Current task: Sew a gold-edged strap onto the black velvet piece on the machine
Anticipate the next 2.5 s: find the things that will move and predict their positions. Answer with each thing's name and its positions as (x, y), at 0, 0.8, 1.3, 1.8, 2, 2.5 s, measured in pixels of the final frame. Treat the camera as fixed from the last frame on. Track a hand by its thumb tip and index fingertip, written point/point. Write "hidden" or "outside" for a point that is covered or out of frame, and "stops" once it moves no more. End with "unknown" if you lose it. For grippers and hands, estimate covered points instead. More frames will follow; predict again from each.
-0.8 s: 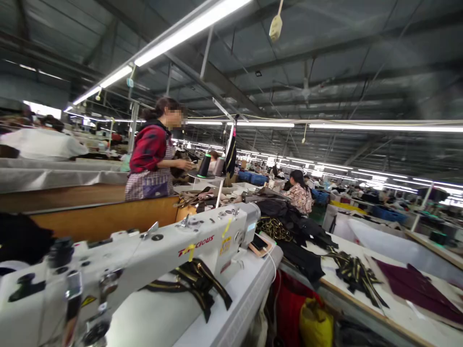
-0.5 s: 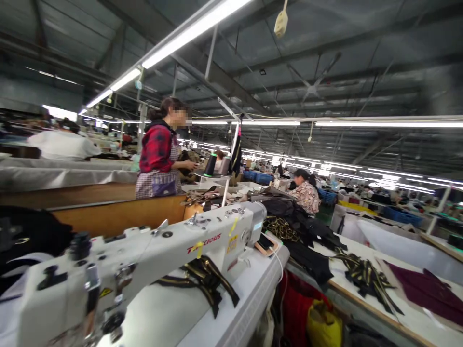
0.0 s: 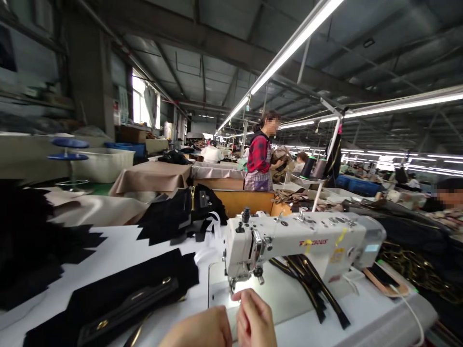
left hand: outside outside outside outside outside (227, 324)/(238, 339)
right hand: (245, 289)/(233, 304) (245, 295)/(245, 338) (248, 292)/(239, 312) (235, 282)/(230, 297) (234, 282)/(229, 297) (251, 275)/(248, 291)

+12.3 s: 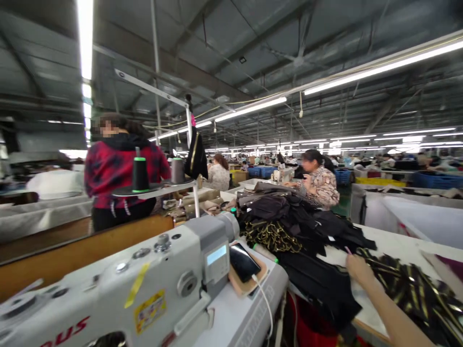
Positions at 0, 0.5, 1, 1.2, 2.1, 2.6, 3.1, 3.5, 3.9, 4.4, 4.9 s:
pink-handled thread snips: (349, 253) (315, 266) hidden hidden hidden hidden hidden outside outside outside hidden
right hand: (336, 250)/(341, 248) (317, 280)/(306, 270) unknown

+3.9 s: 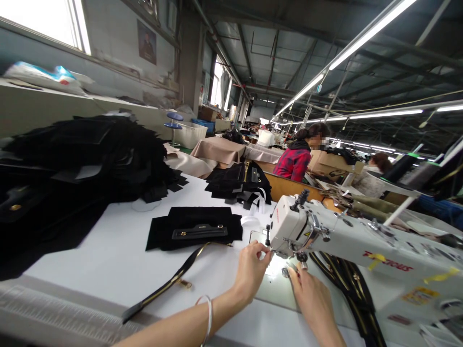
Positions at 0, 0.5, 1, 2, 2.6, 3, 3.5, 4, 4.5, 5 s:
pink-handled thread snips: (297, 273) (295, 275) (293, 267) (296, 278) (291, 262) stops
left hand: (266, 253)/(270, 259) (265, 256)/(271, 260) (268, 254)/(272, 262) (275, 273)/(279, 279) (265, 254)/(270, 264) (266, 255)/(270, 268) stops
right hand: (292, 270)/(293, 271) (287, 273)/(291, 279) (278, 259)/(282, 267) (277, 271)/(279, 278) (277, 256)/(279, 265) stops

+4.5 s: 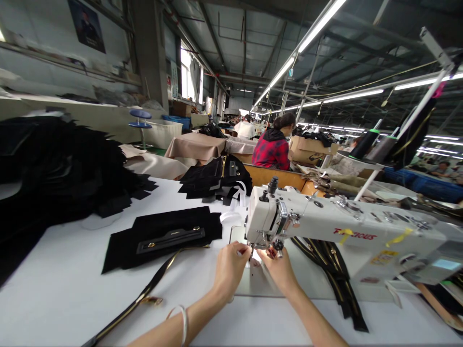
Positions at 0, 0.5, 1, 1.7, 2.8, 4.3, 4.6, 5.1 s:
pink-handled thread snips: (272, 254) (272, 253) (272, 253) (272, 253) (271, 254) (273, 255) (273, 258) (273, 263)
left hand: (246, 250)/(251, 263) (246, 252)/(252, 264) (246, 252)/(252, 264) (247, 251)/(253, 263) (247, 251)/(251, 263) (239, 251)/(247, 258) (237, 255)/(248, 261) (203, 259)/(217, 243)
right hand: (258, 248)/(260, 254) (259, 249)/(260, 255) (258, 249)/(260, 254) (258, 250)/(260, 255) (256, 251)/(258, 258) (265, 258)/(266, 265) (278, 252)/(274, 255) (282, 250)/(278, 248)

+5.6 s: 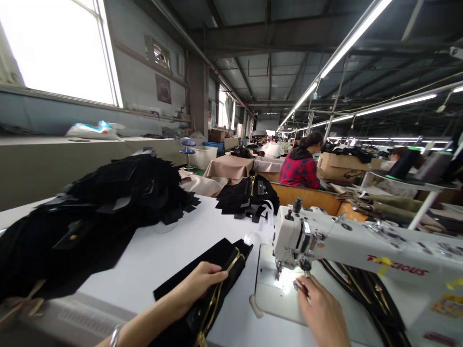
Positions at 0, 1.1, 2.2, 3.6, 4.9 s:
black velvet piece with leather trim: (199, 284) (227, 303) (240, 287) (241, 282) (240, 281)
gold-edged black strap: (214, 302) (272, 317) (287, 322) (287, 317) (285, 314)
pink-handled thread snips: (302, 288) (287, 291) (294, 297) (297, 294) hidden
left hand: (231, 270)/(218, 284) (256, 318)/(271, 306) (269, 302)/(284, 281) (268, 298)/(286, 282) (279, 280)/(282, 288)
right hand: (301, 287)/(295, 285) (275, 293)/(276, 288) (298, 296)/(281, 284) (300, 295)/(281, 281) (292, 277)/(284, 274)

